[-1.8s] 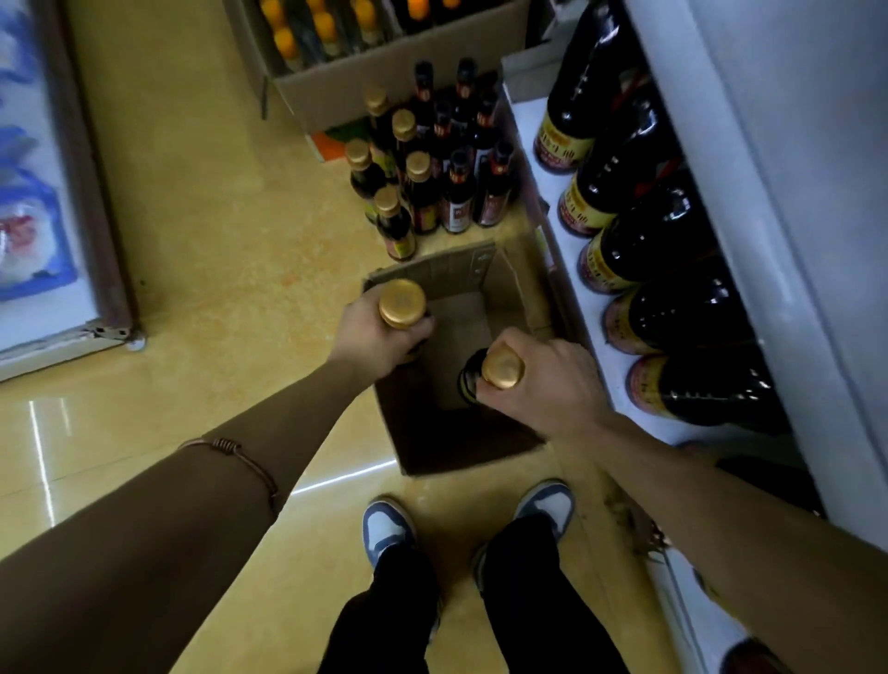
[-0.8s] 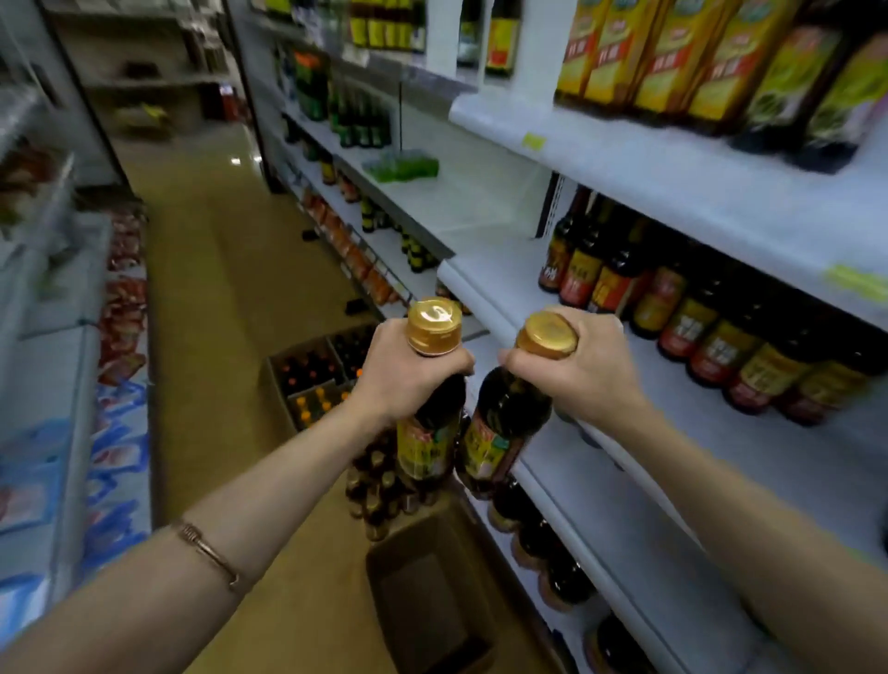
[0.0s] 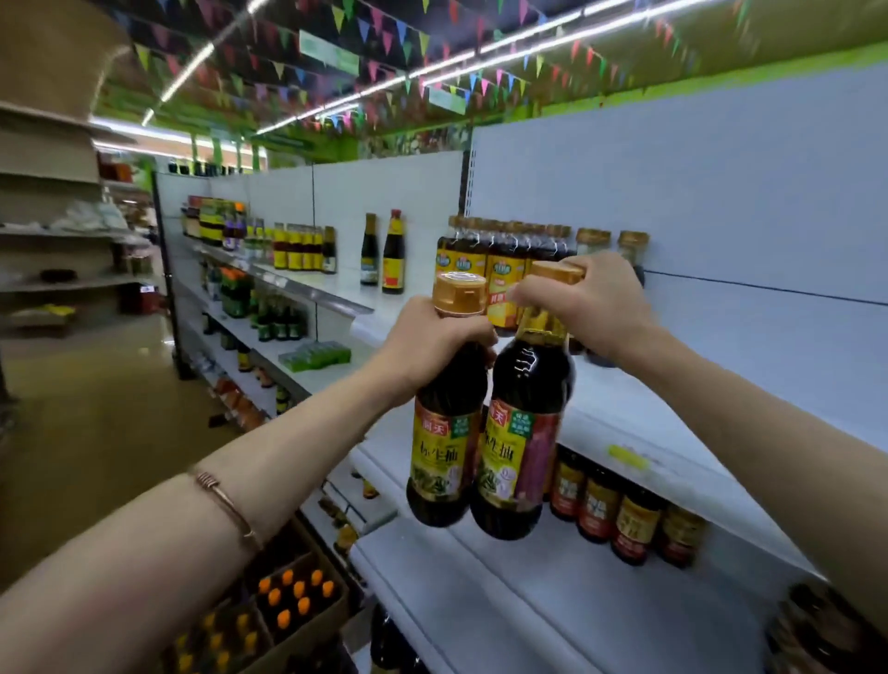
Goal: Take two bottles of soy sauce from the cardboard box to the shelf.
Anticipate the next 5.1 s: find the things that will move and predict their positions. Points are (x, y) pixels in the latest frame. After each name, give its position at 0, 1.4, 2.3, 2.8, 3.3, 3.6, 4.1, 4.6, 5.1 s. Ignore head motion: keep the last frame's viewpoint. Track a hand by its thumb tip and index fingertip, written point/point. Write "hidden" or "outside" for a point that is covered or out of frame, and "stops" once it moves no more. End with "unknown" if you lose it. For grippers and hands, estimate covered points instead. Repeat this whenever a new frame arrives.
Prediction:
dark soy sauce bottle with gold cap: (448, 410) (611, 311) (552, 302) (548, 299) (545, 298) (555, 298) (564, 299) stops
dark soy sauce bottle with gold cap: (526, 410) (671, 320) (653, 326) (607, 312) (610, 313) (605, 311) (605, 308) (601, 304) (601, 300)
left hand: (494, 336)/(490, 340) (648, 260)/(638, 266) (568, 323)/(561, 298) (556, 317)/(542, 294) (551, 314)/(547, 302) (561, 315)/(558, 303) (567, 314)/(557, 297) (565, 317)/(558, 304) (520, 317)/(525, 310)
right hand: (506, 290)/(545, 313) (660, 240)/(677, 267) (622, 332)/(661, 325) (585, 319)/(618, 309) (587, 321)/(620, 312) (586, 321)/(615, 310) (587, 317)/(612, 307) (584, 317)/(595, 308) (544, 299)/(556, 306)

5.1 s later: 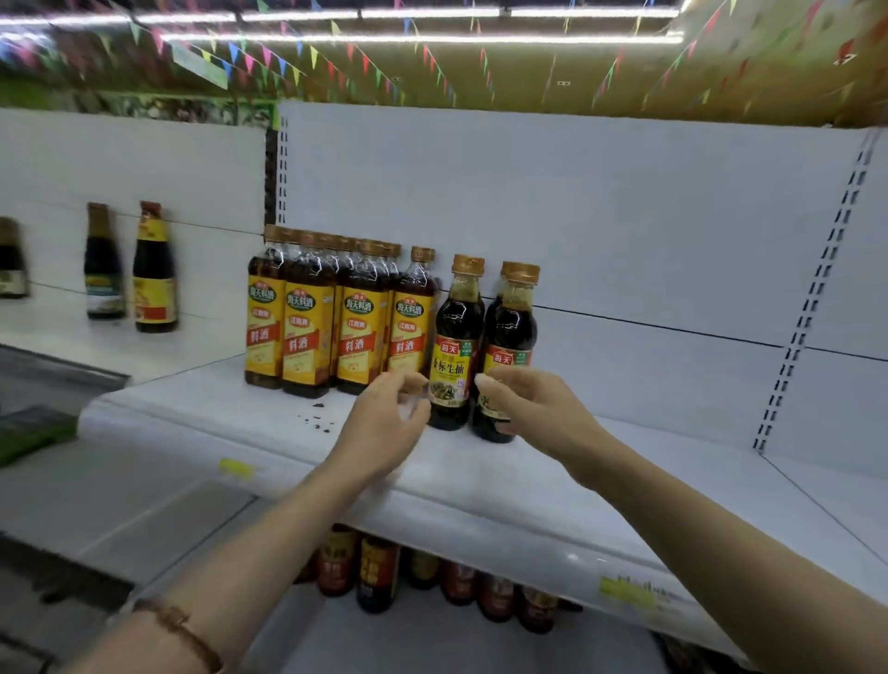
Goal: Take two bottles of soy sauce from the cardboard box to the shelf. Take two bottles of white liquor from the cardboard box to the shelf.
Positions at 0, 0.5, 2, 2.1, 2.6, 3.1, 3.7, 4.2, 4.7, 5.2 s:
left hand: (425, 394)/(429, 381) outside/(296, 660) outside outside outside outside outside outside outside outside
right hand: (474, 373)/(477, 375) (305, 672)/(297, 619) outside outside outside outside outside outside outside outside

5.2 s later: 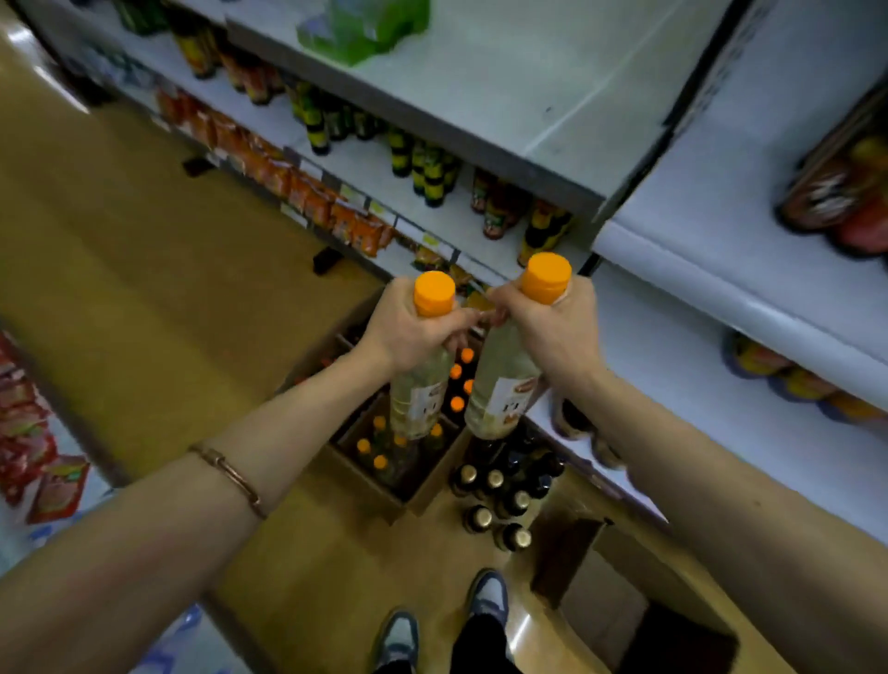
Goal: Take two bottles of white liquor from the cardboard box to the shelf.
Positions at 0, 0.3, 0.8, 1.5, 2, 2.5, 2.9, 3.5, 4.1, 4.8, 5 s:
clear bottle with orange cap: (422, 364) (540, 330) hidden hidden hidden hidden hidden hidden hidden hidden hidden
clear bottle with orange cap: (512, 354) (735, 314) hidden hidden hidden hidden hidden hidden hidden hidden hidden
left hand: (480, 308)/(460, 333) (661, 234)/(615, 256) unknown
right hand: (492, 285)/(504, 317) (736, 129)/(735, 188) unknown

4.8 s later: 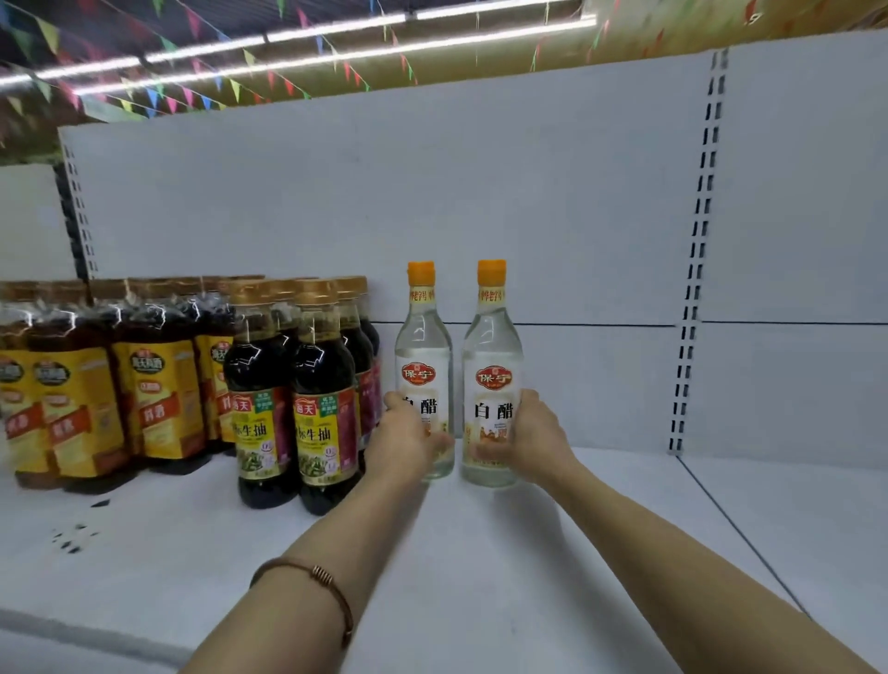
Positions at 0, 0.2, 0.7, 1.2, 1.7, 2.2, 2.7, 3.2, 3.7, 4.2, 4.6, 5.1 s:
clear bottle with orange cap: (491, 381) (479, 373) (479, 365) stops
left hand: (449, 433)/(403, 408) (441, 427)/(392, 399) (442, 418)/(394, 394) (439, 418)/(396, 397) (443, 427)/(418, 413) (272, 612)/(281, 603) unknown
right hand: (462, 451)/(499, 408) (457, 437)/(497, 397) (460, 423)/(498, 392) (459, 424)/(497, 391) (470, 420)/(497, 405) (208, 572)/(305, 506) unknown

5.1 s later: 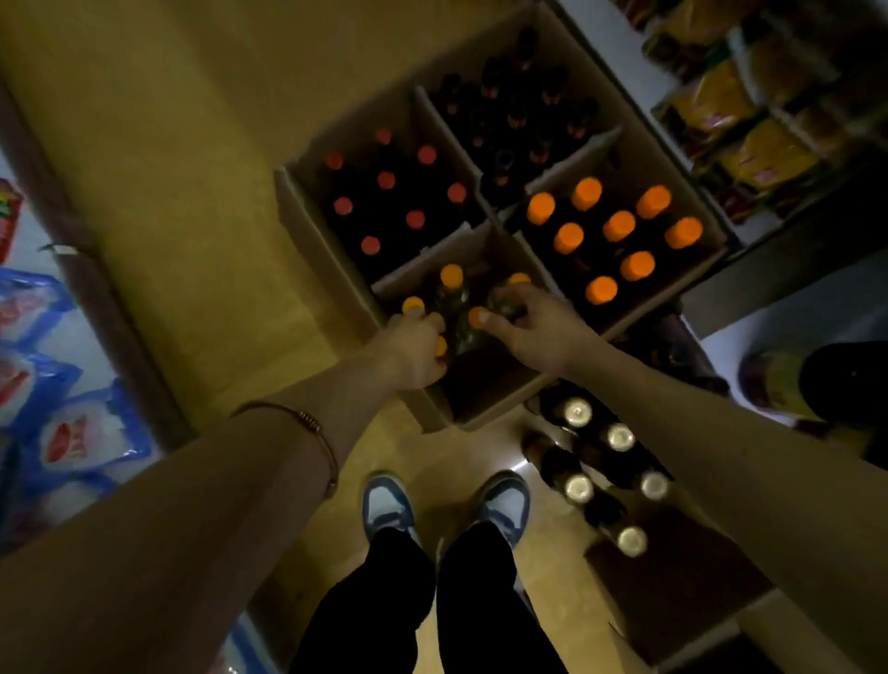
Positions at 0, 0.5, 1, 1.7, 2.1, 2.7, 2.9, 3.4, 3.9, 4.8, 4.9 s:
clear bottle with orange cap: (438, 347) (440, 358) (460, 380) (460, 346) (507, 310) hidden hidden hidden hidden hidden hidden
clear bottle with orange cap: (475, 325) (478, 323) (482, 323) (534, 325) (820, 232) hidden hidden hidden hidden hidden hidden
left hand: (441, 364)/(440, 329) (433, 372)/(450, 345) (461, 385)/(475, 357) (497, 336)/(489, 342) (591, 222)/(539, 264) unknown
right hand: (476, 309)/(493, 287) (466, 342)/(473, 306) (460, 326)/(466, 307) (519, 291)/(538, 313) outside/(767, 163) unknown

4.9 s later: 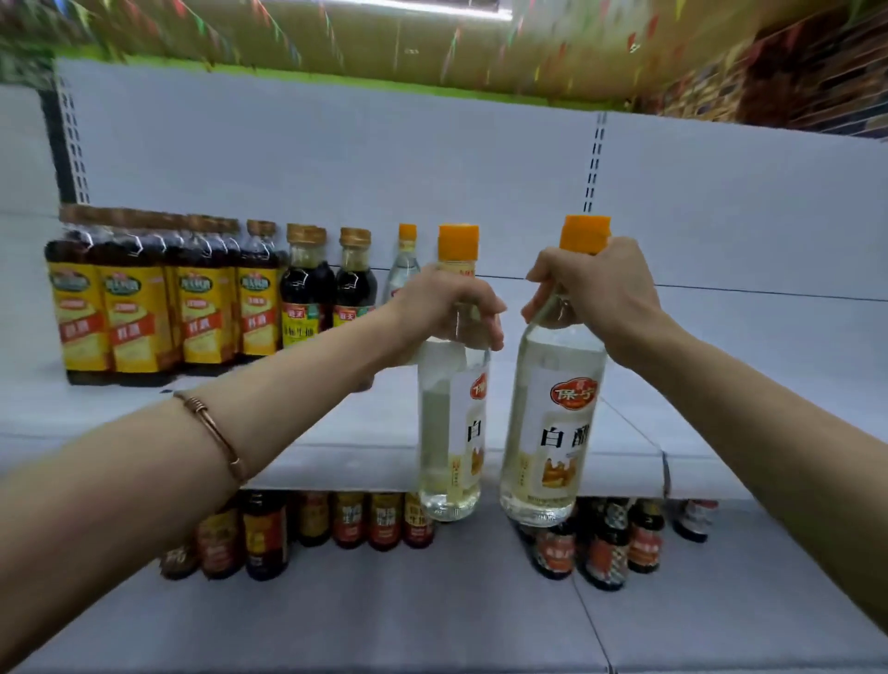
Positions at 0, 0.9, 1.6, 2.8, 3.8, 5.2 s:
clear bottle with orange cap: (454, 382) (457, 307) (453, 309) (416, 301) (414, 299) (419, 340)
clear bottle with orange cap: (558, 382) (506, 308) (501, 313) (462, 305) (457, 302) (465, 351)
left hand: (498, 306)/(500, 327) (459, 270)/(465, 273) (461, 341)/(414, 291) (419, 347)/(385, 315) (414, 345)/(386, 317) (134, 632)/(150, 588)
right hand: (531, 268)/(541, 286) (476, 253)/(482, 270) (472, 333)/(489, 291) (441, 352)/(464, 330) (435, 352)/(459, 329) outside/(21, 577)

